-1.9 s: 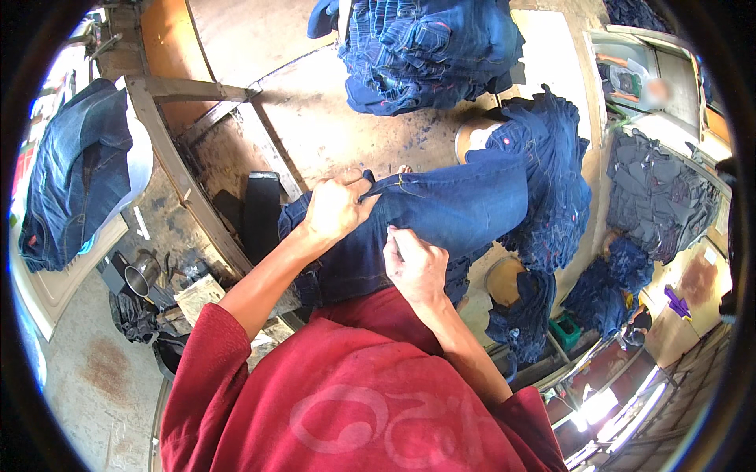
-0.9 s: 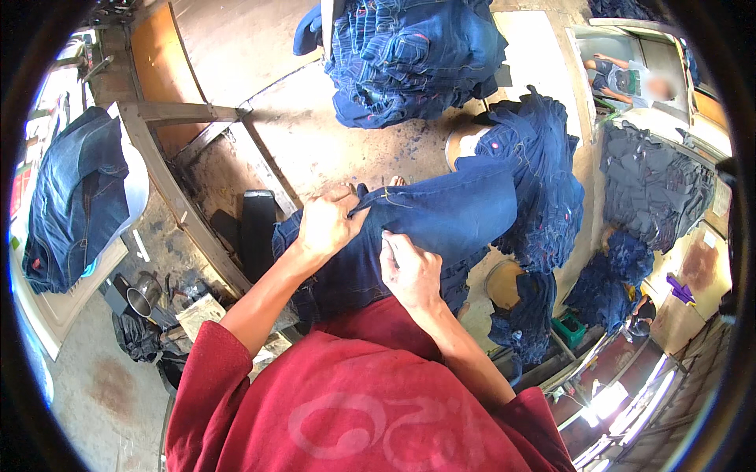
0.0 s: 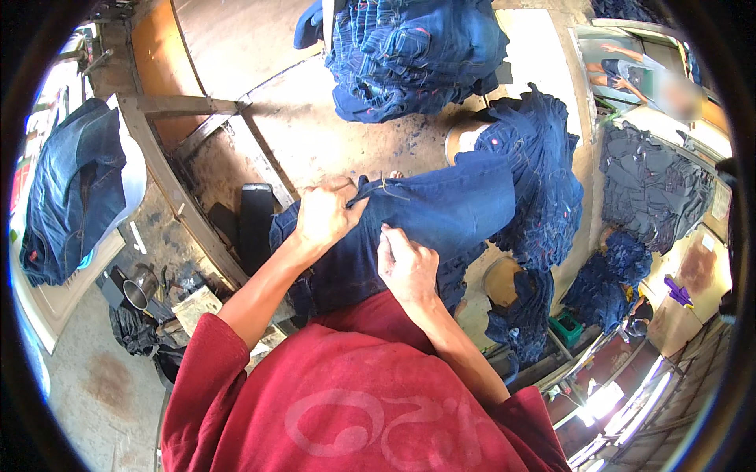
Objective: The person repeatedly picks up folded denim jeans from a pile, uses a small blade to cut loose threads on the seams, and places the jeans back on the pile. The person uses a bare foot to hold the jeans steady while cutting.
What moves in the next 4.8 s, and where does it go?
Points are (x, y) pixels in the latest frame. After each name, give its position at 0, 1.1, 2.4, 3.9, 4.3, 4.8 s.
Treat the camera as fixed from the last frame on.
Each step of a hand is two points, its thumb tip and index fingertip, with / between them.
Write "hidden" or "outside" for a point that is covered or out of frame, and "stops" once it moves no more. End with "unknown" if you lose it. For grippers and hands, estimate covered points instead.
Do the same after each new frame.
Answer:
blue denim jeans: (399, 219) (390, 232) (401, 241) (394, 250) stops
small blade: (386, 229) (475, 239) (433, 263) (388, 316) (417, 298) (404, 320)
left hand: (364, 202)/(352, 197) (325, 300)/(333, 281) (364, 305)/(364, 281) (367, 316)/(363, 286) stops
right hand: (387, 240)/(387, 235) (472, 243)/(470, 232) (416, 258)/(424, 276) (391, 318)/(398, 318) (414, 300)/(421, 303) (405, 319)/(412, 317)

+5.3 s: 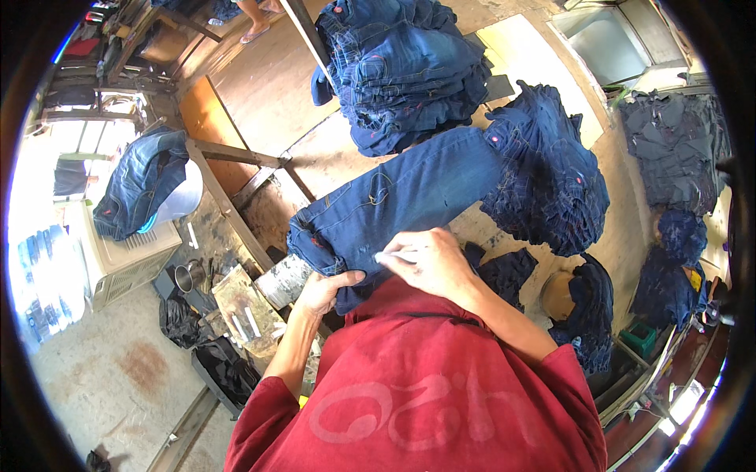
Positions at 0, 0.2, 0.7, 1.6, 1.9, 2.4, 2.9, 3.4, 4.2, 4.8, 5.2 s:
blue denim jeans: (385, 205) (387, 206) (402, 196) (397, 200) (396, 202) (399, 201) (397, 202) (399, 202) (399, 201) (417, 188) (461, 162)
small blade: (387, 256) (425, 203) (451, 194) (468, 192) (469, 193) (471, 190) (470, 193) (467, 199) (505, 185) (508, 126) (491, 150)
left hand: (360, 277)/(357, 250) (345, 256)/(343, 232) (393, 219)/(377, 207) (446, 205)/(442, 206) (435, 213)/(441, 217) (434, 208)/(438, 213) (440, 210)/(440, 215) (429, 220)/(432, 223) (329, 271)/(303, 276) (351, 240)/(345, 237) (434, 215)/(440, 208)
right hand: (385, 255)/(390, 258) (427, 204)/(433, 203) (442, 196)/(446, 187) (455, 193)/(457, 189) (456, 195)/(458, 192) (453, 198)/(456, 200) (451, 202)/(453, 204) (450, 205)/(452, 206) (490, 173)/(492, 185) (493, 117)/(499, 131) (557, 131)/(551, 148)

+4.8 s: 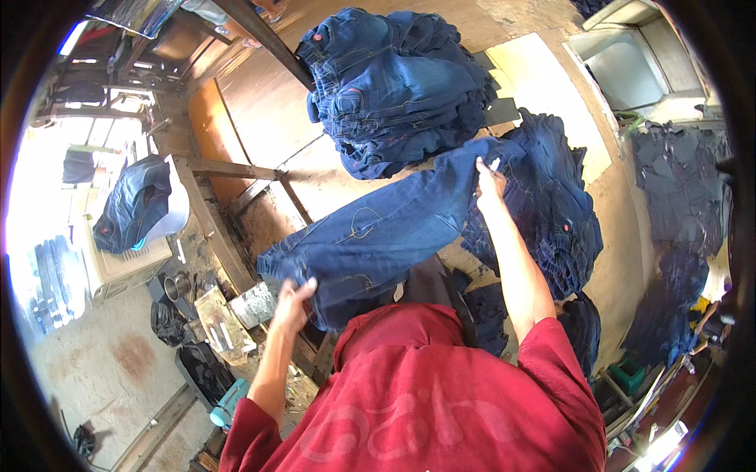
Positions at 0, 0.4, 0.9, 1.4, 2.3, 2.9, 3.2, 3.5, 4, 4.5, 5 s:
blue denim jeans: (384, 230) (431, 207) (400, 191) (364, 248) (351, 250) (352, 249) (351, 245) (352, 246) (353, 247) (354, 249) (347, 248)
small blade: (494, 165) (467, 193) (419, 243) (326, 329) (325, 260) (337, 274) (330, 251) (335, 259) (336, 257) (341, 264) (351, 249)
left hand: (313, 277)/(311, 271) (391, 264)/(400, 255) (328, 194)/(354, 183) (325, 305)/(334, 298) (355, 199)/(332, 209) (351, 188)/(336, 203) (349, 186)/(335, 201) (349, 186)/(336, 202) (349, 186)/(338, 203) (349, 186)/(337, 202) (347, 193)/(331, 200)
right hand: (478, 155)/(483, 171) (546, 175)/(537, 193) (416, 251)/(428, 248) (324, 342)/(328, 329) (329, 268)/(326, 264) (336, 275)/(334, 267) (332, 259)/(331, 257) (337, 266)/(335, 263) (339, 266)/(337, 263) (340, 267)/(339, 264) (348, 257)/(351, 246)

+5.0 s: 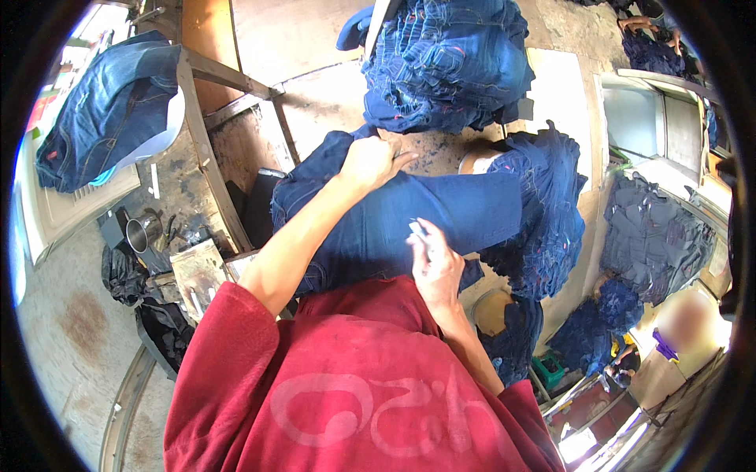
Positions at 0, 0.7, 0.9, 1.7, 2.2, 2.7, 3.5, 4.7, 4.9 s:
blue denim jeans: (396, 218) (389, 201) (383, 195) (380, 189) (381, 188) (380, 195) (376, 201) (363, 208) (369, 207)
small blade: (418, 229) (414, 230) (408, 236) (398, 229) (419, 255) (425, 249) (428, 254) (514, 209) (522, 204)
left hand: (412, 157)/(387, 157) (359, 253)/(354, 245) (360, 257)/(354, 249) (356, 257)/(350, 249) (395, 269)/(398, 243) (374, 263)/(377, 267) (380, 279)/(379, 274) (279, 205)/(263, 219) (275, 214)/(268, 210)
right hand: (411, 237)/(420, 225) (409, 229)/(415, 228) (387, 239)/(390, 240) (379, 234)/(380, 233) (406, 252)/(408, 248) (410, 249)/(422, 256) (416, 255)/(426, 261) (515, 207)/(492, 214) (509, 189)/(514, 199)

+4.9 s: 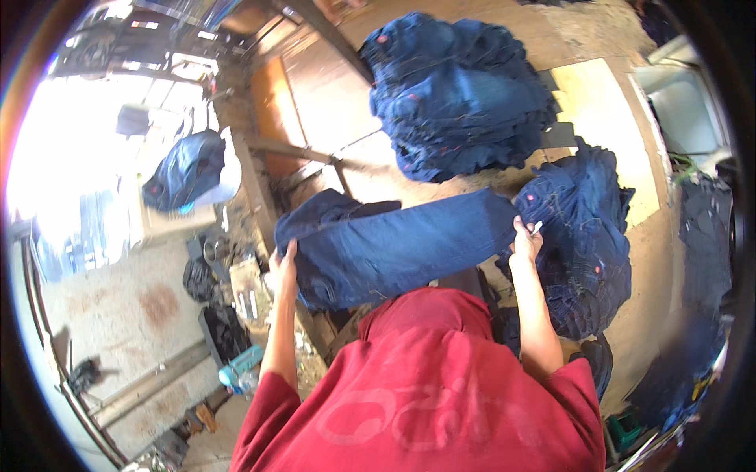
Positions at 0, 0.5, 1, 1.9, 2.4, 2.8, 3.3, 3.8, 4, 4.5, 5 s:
blue denim jeans: (396, 248) (579, 170) (452, 63) (446, 86) stops
blue denim jeans: (576, 236) (576, 236) (576, 236) (574, 233) (425, 243) (400, 245) (425, 235) (415, 236) (441, 226) (465, 225) (439, 229)
small blade: (535, 228) (724, 257) (631, 239) hidden hidden hidden hidden hidden hidden (654, 233) (346, 262)
left hand: (292, 241)/(292, 240) (534, 120)/(534, 111) (311, 62)/(306, 59) (553, 208)/(572, 232) (327, 238)/(335, 236) (292, 231)/(295, 236) (478, 281)/(491, 240) (479, 276)/(498, 238) (486, 277)/(503, 238) (506, 272)/(517, 227) (500, 274)/(506, 253)
right hand: (518, 214)/(525, 224) (726, 229)/(721, 233) (625, 262)/(629, 243) (554, 260)/(568, 260) (435, 286)/(446, 284) (527, 217)/(508, 216) (617, 206)/(611, 206) (529, 203)/(511, 206) (572, 198)/(565, 197) (637, 187)/(644, 217) (345, 260)/(346, 259)

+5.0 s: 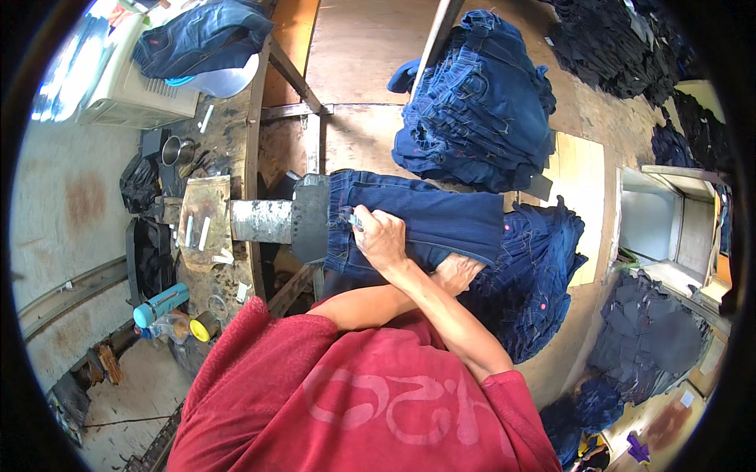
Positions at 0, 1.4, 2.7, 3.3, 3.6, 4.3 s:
blue denim jeans: (419, 222) (390, 248) (394, 254) (395, 255) (395, 254) (393, 245)
small blade: (354, 221) (435, 222) (440, 219) (440, 220) (443, 218) (495, 246)
left hand: (468, 285)/(481, 267) (480, 199)/(448, 190) (474, 190)/(454, 189) (474, 188)/(453, 191) (474, 188)/(454, 190) (469, 180)/(449, 178)
right hand: (353, 219)/(358, 217) (432, 230)/(436, 220) (439, 228)/(440, 222) (439, 227)/(440, 228) (439, 224)/(441, 226) (490, 246)/(491, 247)

